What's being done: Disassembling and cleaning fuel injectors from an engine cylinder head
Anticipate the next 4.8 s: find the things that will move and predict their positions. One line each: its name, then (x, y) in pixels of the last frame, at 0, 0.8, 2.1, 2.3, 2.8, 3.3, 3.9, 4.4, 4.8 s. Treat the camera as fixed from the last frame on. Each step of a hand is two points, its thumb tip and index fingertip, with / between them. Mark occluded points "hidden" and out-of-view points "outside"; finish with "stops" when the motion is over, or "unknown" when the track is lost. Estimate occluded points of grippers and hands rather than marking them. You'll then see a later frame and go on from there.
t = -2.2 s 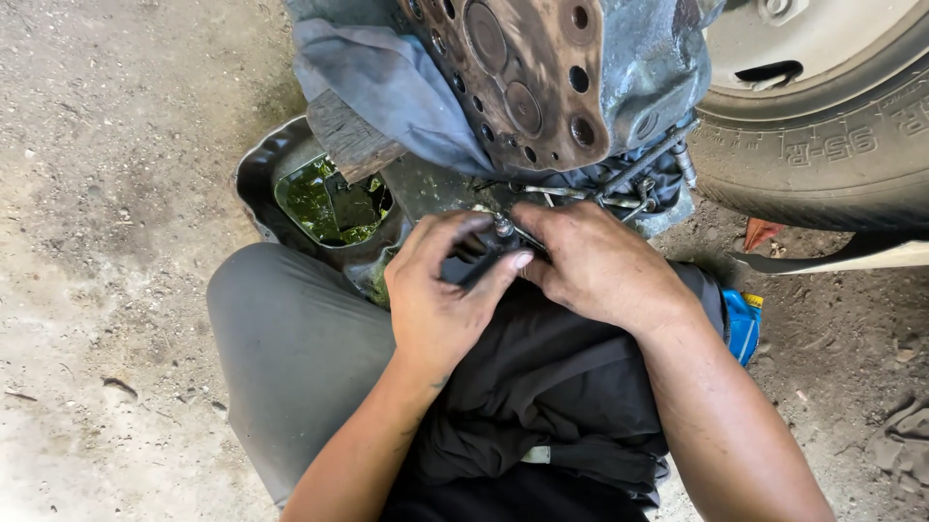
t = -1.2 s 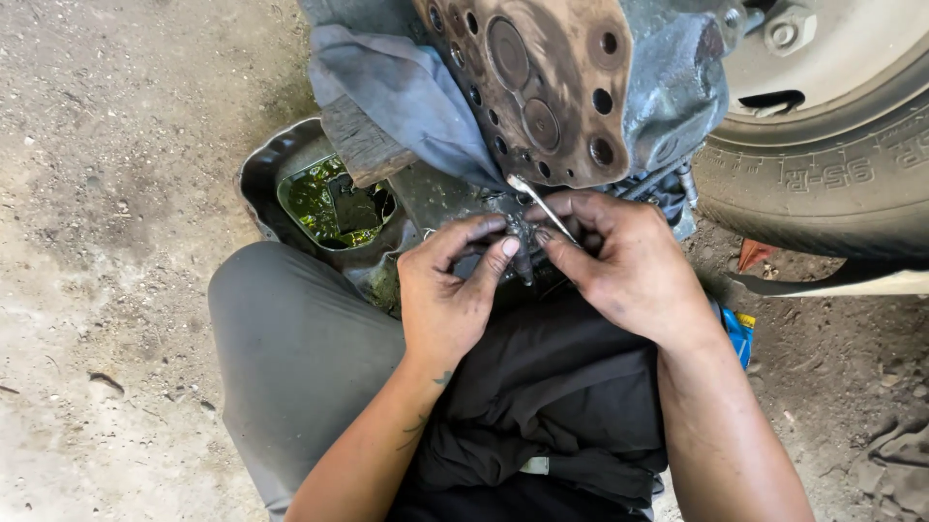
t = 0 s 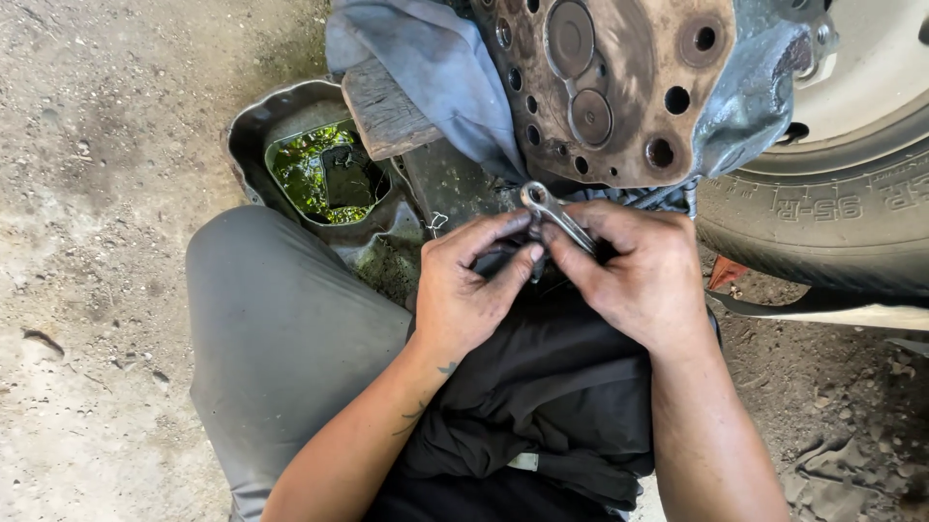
silver ring wrench: (569, 226) (561, 226) (559, 243) (582, 220) (583, 231) (603, 218) (672, 237) (669, 233) (666, 233)
dark steel fuel injector: (536, 249) (529, 240) (531, 259) (532, 246) (534, 241) (548, 264) (573, 330) (574, 337) (561, 287)
left hand: (536, 252)/(528, 220) (536, 255)/(516, 205) (530, 252)/(524, 217) (533, 254)/(524, 215) (536, 260)/(533, 216) (552, 286)/(555, 248) (578, 338)/(577, 325) (566, 346)/(585, 328) (560, 305)/(558, 283)
right hand: (549, 234)/(555, 226) (549, 250)/(552, 237) (550, 257)/(546, 245) (577, 236)/(563, 239) (554, 242)/(557, 237) (573, 225)/(569, 215) (636, 224)/(621, 225) (637, 232)/(628, 209) (635, 234)/(624, 213)

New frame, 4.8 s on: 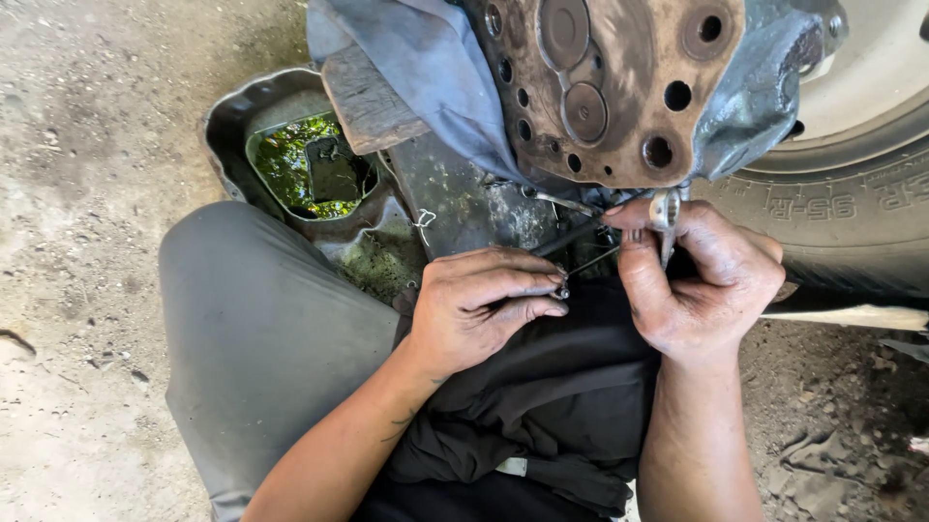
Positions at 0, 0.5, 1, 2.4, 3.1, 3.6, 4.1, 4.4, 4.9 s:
silver ring wrench: (668, 238) (590, 241) (555, 233) (561, 233) (560, 219) stops
dark steel fuel injector: (559, 291) (526, 237) (523, 244) (524, 250) (528, 255) (523, 238) stops
left hand: (557, 309)/(555, 287) (530, 267)/(511, 217) (518, 265)/(517, 220) (521, 251)/(516, 219) (520, 198)/(516, 184) (496, 193)/(488, 183) (491, 179)/(471, 142) (495, 178)/(493, 178) (378, 77)/(398, 79)
right hand: (636, 238)/(626, 217) (553, 260)/(555, 224) (551, 245)/(548, 208) (551, 246)/(552, 205) (557, 255)/(539, 237) (545, 261)/(521, 206) (550, 259)/(522, 203) (550, 260)/(521, 201) (554, 256)/(527, 210)

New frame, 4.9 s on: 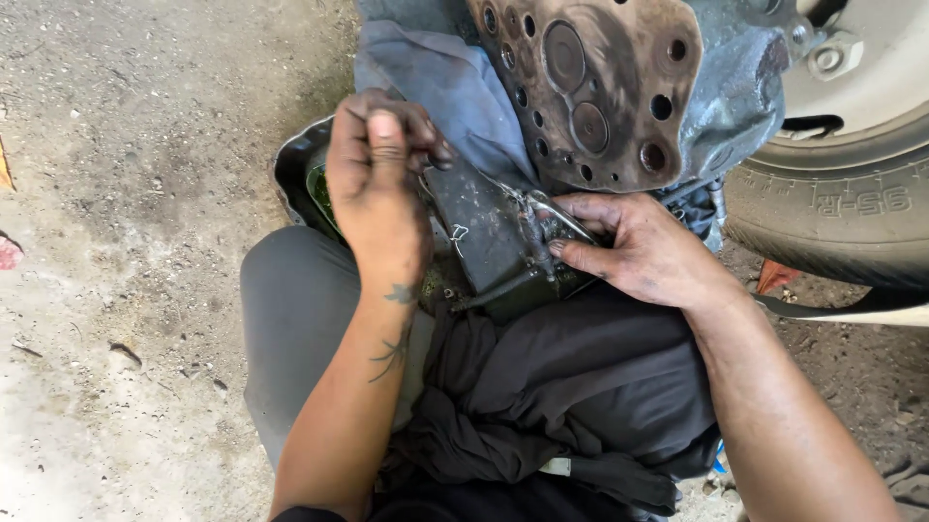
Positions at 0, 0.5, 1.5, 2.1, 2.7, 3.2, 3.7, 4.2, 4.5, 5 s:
silver ring wrench: (569, 222) (568, 225) (564, 238) (563, 252) (563, 248) (559, 245) (557, 242) (553, 239) (550, 239) (562, 236)
left hand: (386, 112)/(403, 111) (507, 187)/(516, 189) (511, 208)/(518, 196) (452, 145)/(475, 148) (530, 239)/(532, 211) (487, 153)/(494, 157) (532, 220)/(533, 214) (479, 175)/(464, 212) (503, 203)/(517, 174) (447, 148)/(473, 158)
right hand: (564, 256)/(536, 215) (562, 256)/(539, 220) (558, 266)/(541, 233) (558, 272)/(540, 244) (562, 273)/(542, 249) (562, 267)/(537, 242) (561, 269)/(538, 241) (558, 262)/(539, 240) (556, 262)/(539, 241) (568, 256)/(551, 235)

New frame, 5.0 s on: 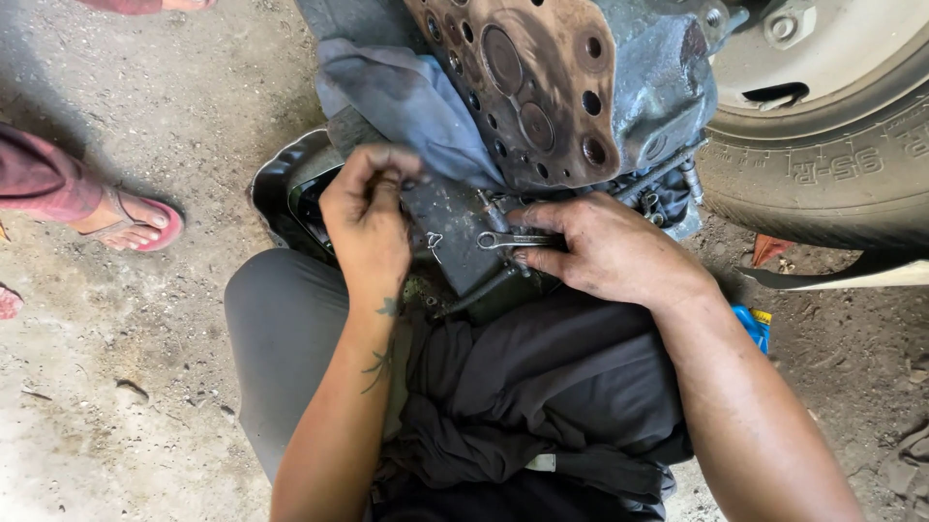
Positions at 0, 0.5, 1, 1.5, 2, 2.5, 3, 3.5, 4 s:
silver ring wrench: (524, 239) (637, 198) (667, 234) (705, 237) (711, 209) (694, 194) outside (728, 240) (840, 282)
dark steel fuel injector: hidden hidden hidden (639, 228) (635, 203) (646, 193) (660, 209) stops
fuel return pipe with hose and attached injector: (653, 175) (653, 175) (677, 182) (668, 160) (608, 204) hidden hidden hidden hidden
left hand: (400, 165)/(424, 172) (363, 251)/(359, 228) (572, 263)/(579, 227) (591, 256)/(590, 246) (544, 291)/(536, 277) (639, 234)/(635, 180) (651, 232)/(654, 197) (648, 228)/(646, 193) (652, 224)/(656, 196)
right hand: (530, 259)/(514, 239) (630, 221)/(642, 224) (655, 244)/(668, 274) (666, 269)/(669, 241) (657, 233)/(673, 197) (667, 189)/(679, 182) outside (688, 231)/(689, 210) (749, 220)/(754, 224)

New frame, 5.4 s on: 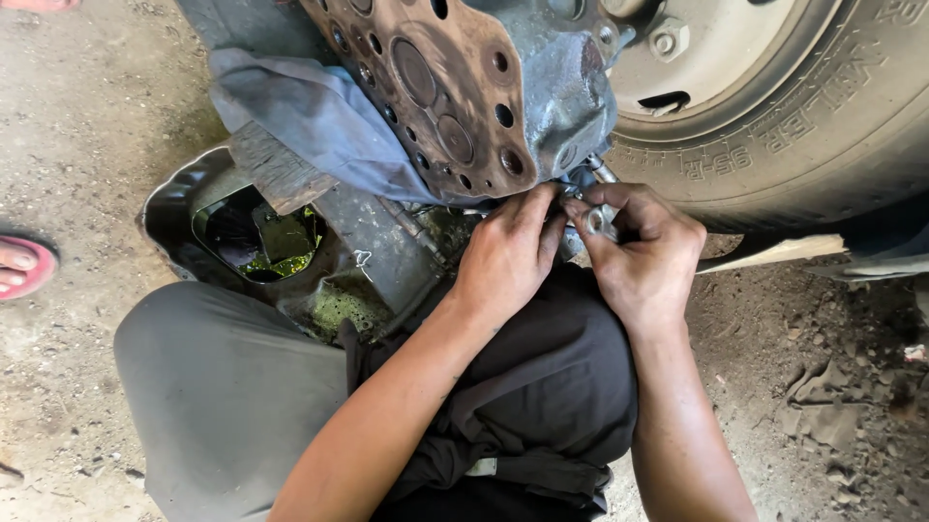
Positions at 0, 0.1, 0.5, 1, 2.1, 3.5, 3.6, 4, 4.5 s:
silver ring wrench: (608, 229) (607, 232) (609, 223) (597, 214) (644, 227) (502, 299) (499, 298) (490, 308) (489, 408)
dark steel fuel injector: (568, 194) (568, 195) (571, 197) (571, 196) (576, 202) (444, 249) (447, 251) (440, 262) (423, 371)
fuel return pipe with hose and attached injector: hidden hidden hidden hidden hidden (562, 244) (560, 243) (565, 247) (533, 276)
left hand: (561, 222)/(560, 192) (562, 218)/(558, 192) (562, 222)/(561, 192) (565, 225)/(565, 194) (567, 220)/(565, 193) (450, 266)/(442, 220) (429, 264)/(429, 223) (431, 264)/(418, 241) (393, 397)/(383, 385)
right hand: (572, 207)/(587, 202) (579, 210)/(581, 206) (579, 214)/(585, 205) (584, 209)/(590, 198) (593, 213)/(596, 200) (476, 288)/(463, 234) (475, 285)/(461, 238) (463, 290)/(445, 243) (444, 387)/(431, 334)

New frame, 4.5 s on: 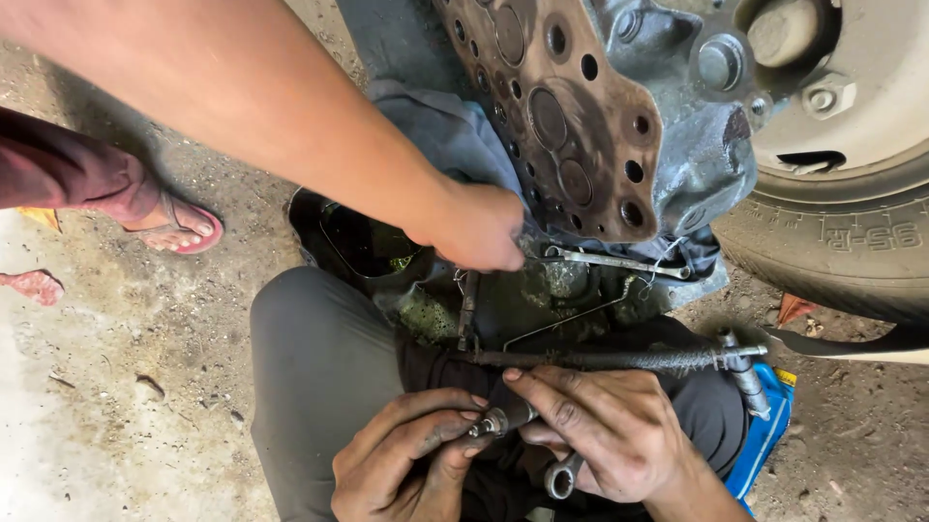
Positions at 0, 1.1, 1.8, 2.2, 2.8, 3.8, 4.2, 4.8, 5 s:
silver ring wrench: (568, 470) (558, 449) (551, 430) (541, 427) (557, 420) (548, 407) (547, 406) (551, 394) (551, 396)
dark steel fuel injector: (508, 416) (501, 396) (501, 376) (502, 378) (517, 364) (504, 351) (514, 349) (515, 329) (521, 333)
left hand: (479, 438)/(469, 421) (475, 439)/(467, 397) (498, 436)/(467, 411) (464, 405)/(478, 379) (497, 398)/(494, 361) (458, 336)/(464, 320) (493, 358)/(489, 319) (489, 377)/(460, 364) (507, 350)/(488, 331)
right hand: (524, 435)/(520, 379) (543, 423)/(515, 366) (521, 396)/(511, 346) (528, 399)/(510, 344) (537, 400)/(525, 335) (522, 379)/(521, 324) (526, 379)/(528, 323) (545, 372)/(529, 311) (553, 371)/(534, 312)

